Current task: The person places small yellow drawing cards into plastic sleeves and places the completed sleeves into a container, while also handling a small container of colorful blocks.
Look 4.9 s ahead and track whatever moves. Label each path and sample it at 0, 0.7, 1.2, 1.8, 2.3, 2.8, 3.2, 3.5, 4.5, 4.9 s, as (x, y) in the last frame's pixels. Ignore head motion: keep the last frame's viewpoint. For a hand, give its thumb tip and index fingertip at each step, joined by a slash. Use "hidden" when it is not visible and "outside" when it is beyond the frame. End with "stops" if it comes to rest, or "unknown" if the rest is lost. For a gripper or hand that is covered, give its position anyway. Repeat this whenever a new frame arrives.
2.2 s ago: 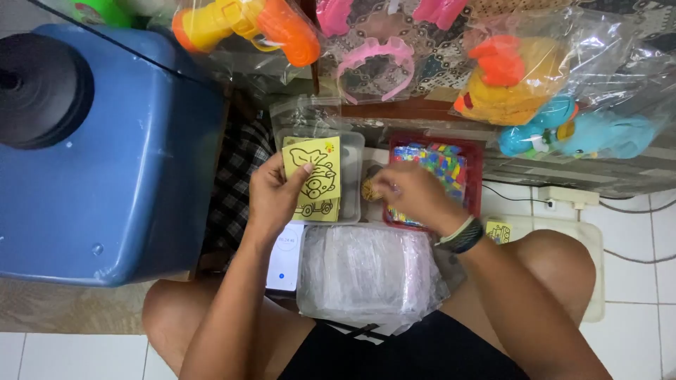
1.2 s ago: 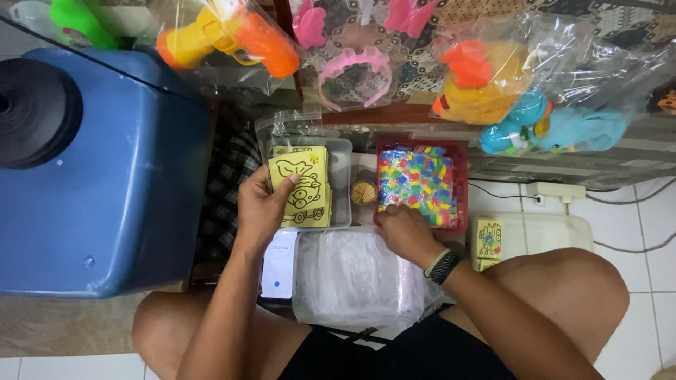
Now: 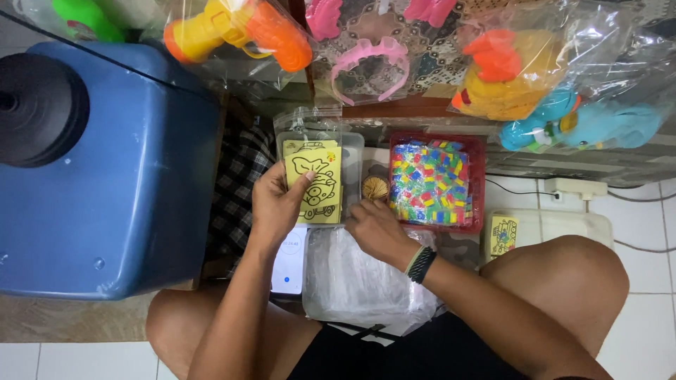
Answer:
yellow fish drawing card: (314, 177) (323, 188) (344, 197) (356, 204) (349, 195) (321, 182) (321, 184) (324, 184) (325, 186) (347, 197)
clear plastic sleeve: (312, 156) (321, 169) (351, 182) (363, 192) (352, 180) (317, 163) (318, 165) (321, 165) (323, 169) (353, 184)
small multicolored packet strip: hidden hidden (430, 172) (377, 184) (355, 196) (331, 182) (331, 184) (333, 185) (333, 187) (351, 197)
left hand: (312, 176)/(309, 177) (322, 184)/(318, 183) (338, 196)/(335, 190) (354, 208)/(347, 205) (356, 188)/(334, 203) (319, 175)/(315, 182) (317, 178)/(315, 178) (319, 179)/(318, 180) (322, 181)/(322, 180) (341, 194)/(340, 191)
right hand: (347, 222)/(354, 227) (425, 203)/(417, 199) (430, 164)/(428, 160) (382, 178)/(378, 176) (399, 153)/(395, 142) (379, 207)/(374, 200) (377, 203)/(377, 203) (377, 195)/(377, 193) (368, 186)/(370, 186) (413, 151)/(421, 156)

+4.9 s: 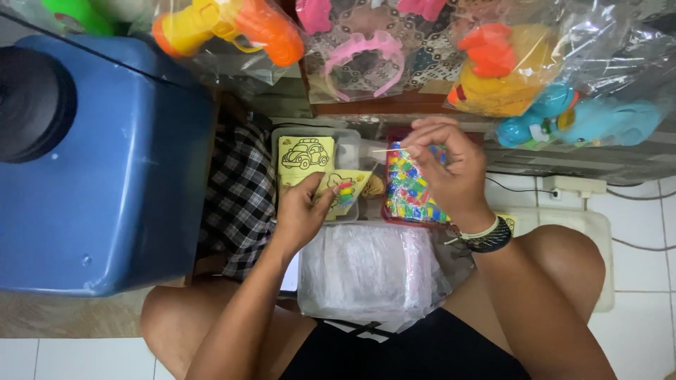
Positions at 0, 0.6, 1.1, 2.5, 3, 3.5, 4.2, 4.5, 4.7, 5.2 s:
yellow fish drawing card: (342, 192) (353, 202) (349, 198) (342, 193) (345, 193) (351, 187) (346, 181) (349, 179) (356, 179) (660, 159)
clear plastic sleeve: (348, 179) (357, 190) (352, 186) (343, 182) (345, 191) (351, 187) (346, 181) (349, 179) (356, 179) (660, 159)
small multicolored packet strip: (345, 192) (359, 206) (355, 201) (334, 212) (339, 208) (345, 211) (345, 205) (349, 205) (357, 202) (596, 186)
thin wooden stick: (389, 150) (365, 180) hidden hidden hidden hidden hidden hidden hidden hidden
left hand: (335, 190)/(335, 186) (350, 202)/(349, 200) (345, 197)/(346, 192) (326, 180)/(328, 159) (325, 183)/(327, 177) (328, 187)/(325, 184) (323, 181)/(321, 179) (326, 181)/(323, 184) (332, 187)/(328, 186) (364, 254)/(366, 247)
right hand: (406, 144)/(413, 150) (364, 179)/(368, 174) (368, 178)/(363, 177) (363, 180)/(358, 157) (365, 176)/(362, 171) (373, 167)/(373, 157) (364, 169)/(370, 167) (368, 168)/(374, 166) (374, 169)/(377, 165) (673, 171)/outside

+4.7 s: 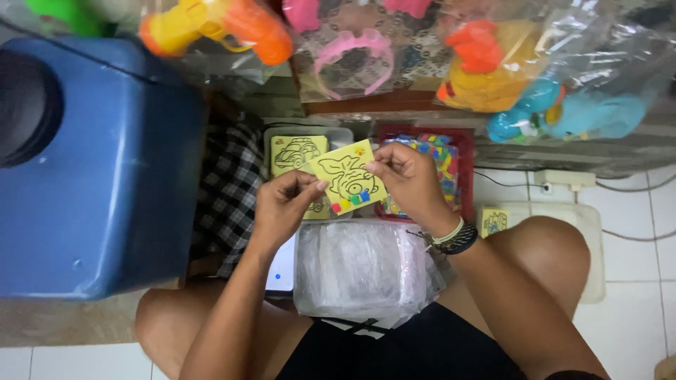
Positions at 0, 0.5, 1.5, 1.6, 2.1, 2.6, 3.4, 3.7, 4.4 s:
yellow fish drawing card: (350, 177) (659, 152) (509, 248) (511, 242) (482, 224) (494, 228) stops
clear plastic sleeve: (350, 177) (659, 152) (509, 248) (511, 242) (482, 224) (494, 228) stops
small multicolored packet strip: (352, 201) (586, 180) (497, 261) (499, 255) hidden hidden hidden hidden hidden
clear plastic sleeve: hidden hidden hidden hidden hidden (359, 256) (341, 238) (350, 211) (348, 195)
left hand: (326, 186)/(323, 185) (361, 252)/(363, 246) (341, 268)/(338, 248) (340, 270)/(339, 250) (349, 270)/(347, 251) (352, 268)/(360, 246) (327, 245)/(328, 239) (325, 217)/(326, 205) (335, 212)/(338, 204)
right hand: (368, 167)/(370, 164) (661, 163)/outside (516, 254)/(517, 251) (519, 247)/(520, 245) (487, 235)/(492, 225) (569, 197)/(566, 187) (358, 243)/(349, 230) (375, 190)/(371, 185) (365, 187)/(364, 165)

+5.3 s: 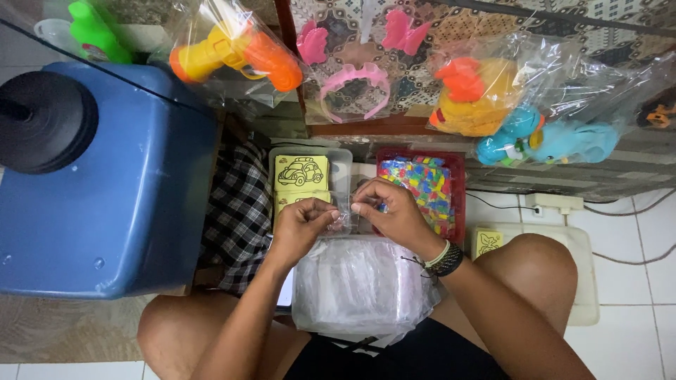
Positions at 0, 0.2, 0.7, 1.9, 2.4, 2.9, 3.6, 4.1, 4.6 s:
clear plastic sleeve: (344, 206) (345, 205) (350, 198) (331, 184) (269, 162) (266, 157) (271, 159) (267, 159) (265, 154)
yellow car drawing card: (301, 172) (301, 172) (301, 172) (301, 172) (301, 172) (301, 172) (296, 171) (302, 170) (316, 185)
left hand: (336, 217)/(336, 210) (337, 217)/(338, 211) (336, 217)/(317, 179) (312, 206)/(321, 191) (271, 185)/(274, 172) (264, 181)/(269, 169) (269, 183)/(273, 170) (268, 182)/(274, 169) (266, 177)/(270, 167)
right hand: (354, 208)/(353, 203) (351, 217)/(350, 215) (361, 199)/(360, 201) (350, 192)/(345, 179) (311, 189)/(308, 172) (306, 179)/(309, 179) (306, 193)/(307, 182) (304, 189)/(307, 176) (329, 185)/(307, 154)

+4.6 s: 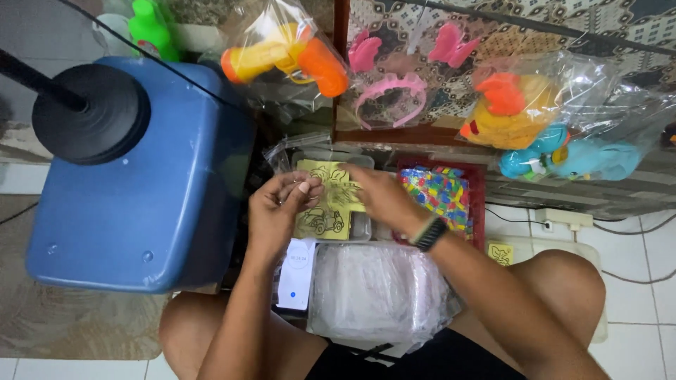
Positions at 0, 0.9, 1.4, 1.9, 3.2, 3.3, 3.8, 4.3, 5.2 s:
clear plastic sleeve: (303, 163) (387, 221) (386, 224) (387, 214) (374, 218) (373, 218) (347, 196) (353, 198) (377, 214)
yellow car drawing card: (346, 195) (411, 187) (407, 195) (386, 219) (369, 231) (369, 231) (345, 213) (352, 213) (368, 222)
left hand: (304, 185)/(306, 176) (375, 229)/(381, 217) (374, 229)/(380, 219) (380, 231)/(378, 235) (366, 226)/(370, 225) (366, 227)/(370, 225) (347, 211)/(344, 202) (354, 208)/(349, 207) (362, 225)/(365, 212)
right hand: (359, 196)/(341, 165) (431, 176)/(435, 176) (433, 168)/(419, 169) (394, 199)/(395, 193) (389, 201)/(386, 201) (390, 201)/(387, 202) (419, 185)/(418, 181) (430, 225)/(426, 219) (397, 218)/(396, 219)

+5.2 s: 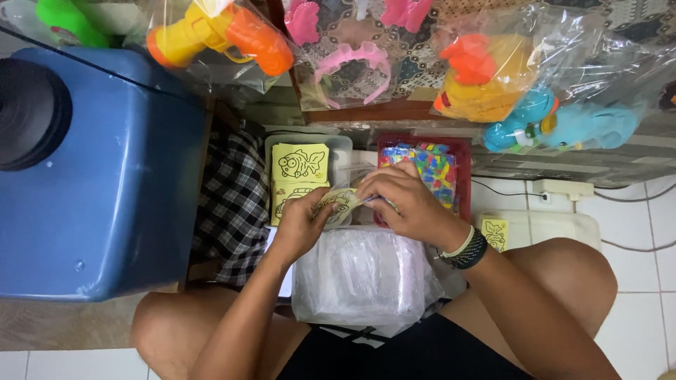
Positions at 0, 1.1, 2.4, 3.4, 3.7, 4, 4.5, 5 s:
clear plastic sleeve: (346, 196) (350, 192) (345, 193) (302, 154) (305, 158) (305, 164) (338, 179) (358, 194)
yellow car drawing card: (340, 205) (346, 203) (342, 203) (306, 175) (310, 178) (309, 182) (333, 192) (351, 206)
small multicolored packet strip: (370, 198) (375, 167) (353, 193) (310, 176) (314, 180) (314, 182) (333, 193) (346, 207)
thin wooden stick: hidden hidden hidden hidden hidden hidden (388, 158) (381, 182)
left hand: (334, 208)/(337, 194) (333, 210)/(342, 199) (337, 206)/(339, 191) (298, 181)/(303, 179) (301, 183)/(301, 191) (304, 183)/(302, 195) (319, 196)/(322, 190) (339, 210)/(344, 201)
right hand: (364, 201)/(364, 202) (385, 160)/(381, 157) (368, 175)/(358, 160) (367, 186)/(364, 179) (368, 208)/(365, 199) (366, 208)/(369, 207) (408, 158)/(407, 154) (393, 170)/(393, 172)

